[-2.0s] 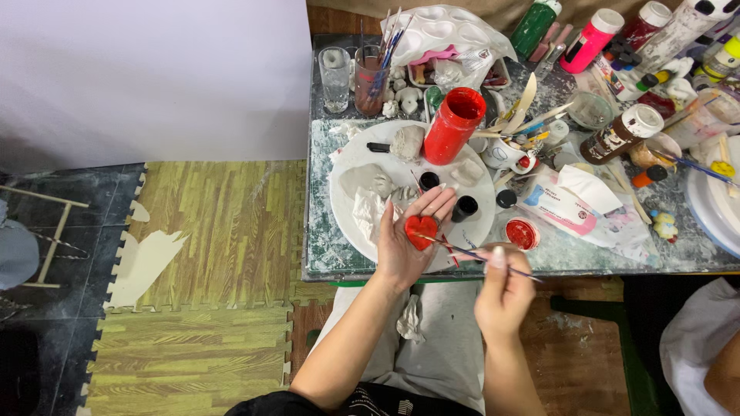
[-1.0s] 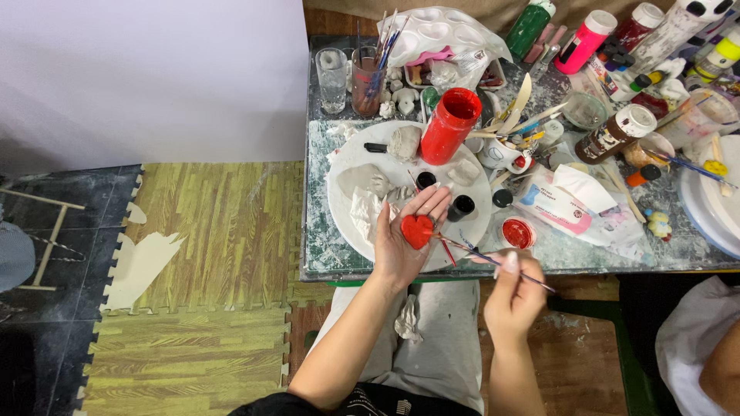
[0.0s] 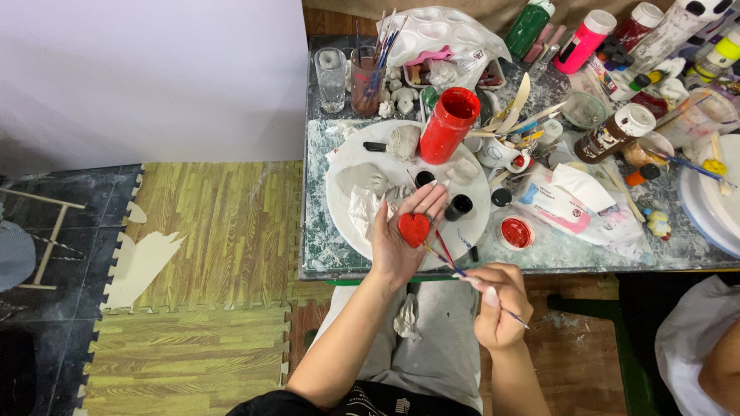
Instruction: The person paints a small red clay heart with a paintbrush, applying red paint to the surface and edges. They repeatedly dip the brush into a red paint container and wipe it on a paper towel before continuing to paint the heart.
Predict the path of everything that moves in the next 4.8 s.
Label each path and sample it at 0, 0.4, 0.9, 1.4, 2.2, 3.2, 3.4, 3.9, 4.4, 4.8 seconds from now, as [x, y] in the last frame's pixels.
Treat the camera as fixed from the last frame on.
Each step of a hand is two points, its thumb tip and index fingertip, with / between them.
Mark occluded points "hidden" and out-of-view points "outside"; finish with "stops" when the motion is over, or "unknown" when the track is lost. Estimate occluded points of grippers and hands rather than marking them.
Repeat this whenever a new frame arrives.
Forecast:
blue-handled paintbrush: [474, 284] [469, 266] [465, 285] [471, 270] [477, 266] [480, 290] [470, 295] [474, 260] [488, 259] [481, 258]
right hand: [486, 284]/[479, 283] [479, 273]/[471, 268] [477, 283]/[472, 287] [483, 276]/[476, 275] [501, 261]/[484, 265] [483, 289]/[480, 286] [469, 288]/[470, 292] [495, 254]/[479, 258] [506, 254]/[489, 258] [497, 254]/[485, 257]

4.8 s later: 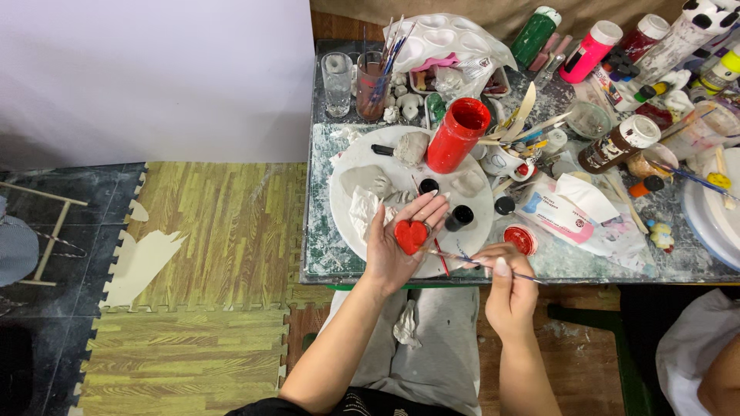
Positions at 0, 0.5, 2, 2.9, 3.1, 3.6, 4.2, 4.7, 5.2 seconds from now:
blue-handled paintbrush: [483, 266] [450, 280] [481, 295] [470, 289] [490, 279] [493, 246] [484, 238] [490, 232] [480, 235]
right hand: [499, 262]/[487, 265] [454, 286]/[452, 283] [484, 288]/[474, 283] [476, 287]/[469, 287] [506, 286]/[496, 283] [524, 243]/[508, 244] [492, 228]/[485, 238] [500, 223]/[493, 230] [489, 225]/[484, 233]

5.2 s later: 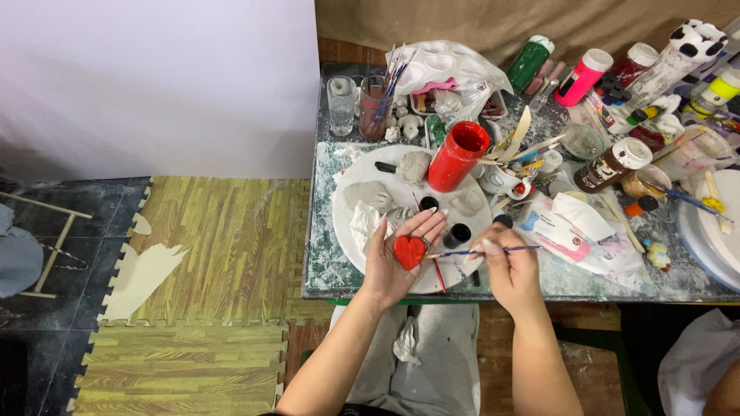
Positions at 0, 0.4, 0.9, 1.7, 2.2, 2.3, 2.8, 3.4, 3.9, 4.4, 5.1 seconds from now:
blue-handled paintbrush: [479, 252] [479, 261] [487, 243] [488, 244] [480, 245] [488, 249] [505, 253] [478, 293] [484, 293] [484, 286] [474, 298]
right hand: [488, 242]/[483, 250] [491, 251]/[484, 258] [495, 232]/[484, 240] [498, 232]/[490, 244] [485, 234]/[481, 245] [494, 237]/[483, 247] [522, 246]/[511, 254] [477, 288]/[480, 289] [492, 291]/[494, 289] [493, 281]/[490, 280] [485, 298]/[482, 297]

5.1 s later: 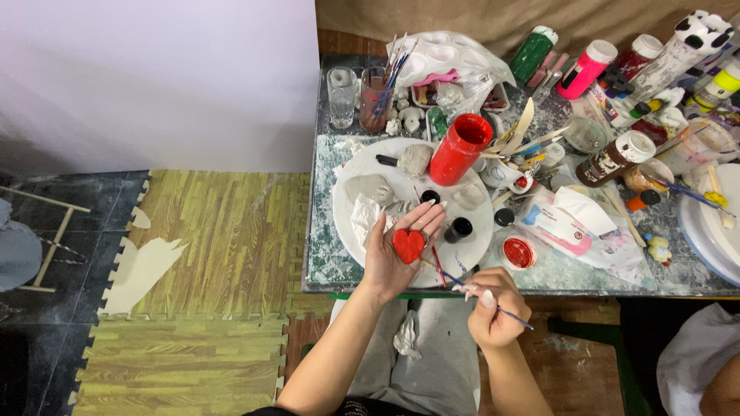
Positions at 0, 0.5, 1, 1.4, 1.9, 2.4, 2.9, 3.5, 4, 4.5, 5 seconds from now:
blue-handled paintbrush: [474, 292] [466, 295] [468, 280] [470, 278] [480, 288] [467, 299] [469, 288] [451, 298] [490, 262] [489, 267] [485, 262]
right hand: [485, 293]/[482, 291] [472, 290]/[471, 288] [476, 281]/[472, 281] [476, 277]/[471, 275] [481, 282]/[469, 281] [474, 299]/[467, 298] [471, 291]/[467, 286] [446, 293]/[453, 293] [511, 253]/[492, 261] [506, 262]/[490, 267] [505, 258]/[487, 263]

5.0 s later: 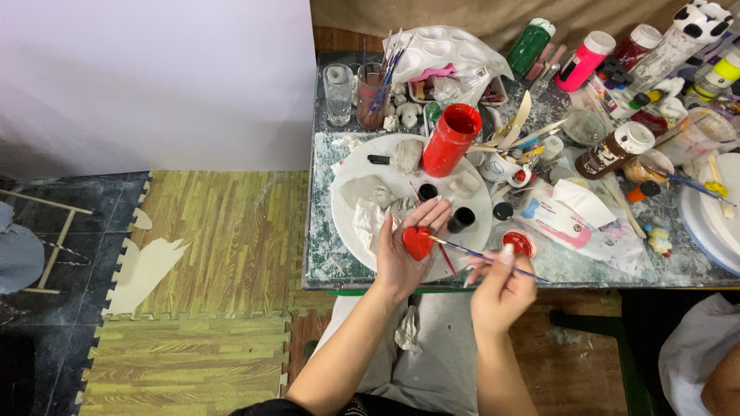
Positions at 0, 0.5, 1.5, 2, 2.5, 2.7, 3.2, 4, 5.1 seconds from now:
blue-handled paintbrush: [484, 258] [478, 256] [487, 271] [479, 267] [478, 284] [464, 300] [477, 297] [481, 292] [489, 272]
right hand: [504, 253]/[487, 258] [498, 251]/[483, 256] [513, 266]/[493, 268] [497, 261]/[479, 263] [487, 287]/[480, 282] [467, 299]/[464, 296] [478, 297]/[472, 293] [487, 290]/[479, 289] [502, 262]/[485, 266]

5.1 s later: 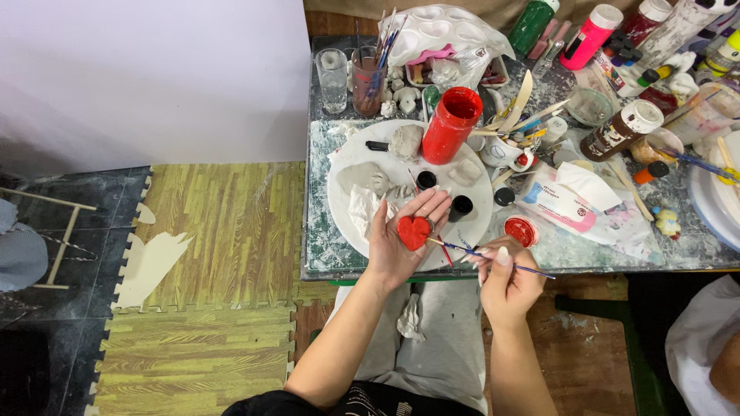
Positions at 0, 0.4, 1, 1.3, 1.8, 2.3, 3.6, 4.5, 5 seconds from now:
blue-handled paintbrush: [490, 258] [500, 247] [487, 245] [491, 245] [484, 247] [493, 249] [465, 274] [480, 269] [477, 261]
right hand: [503, 248]/[487, 253] [522, 241]/[505, 246] [492, 242]/[487, 247] [497, 243]/[493, 244] [493, 244]/[488, 246] [502, 245]/[500, 249] [467, 270]/[473, 272] [479, 256]/[478, 260] [482, 255]/[483, 261]

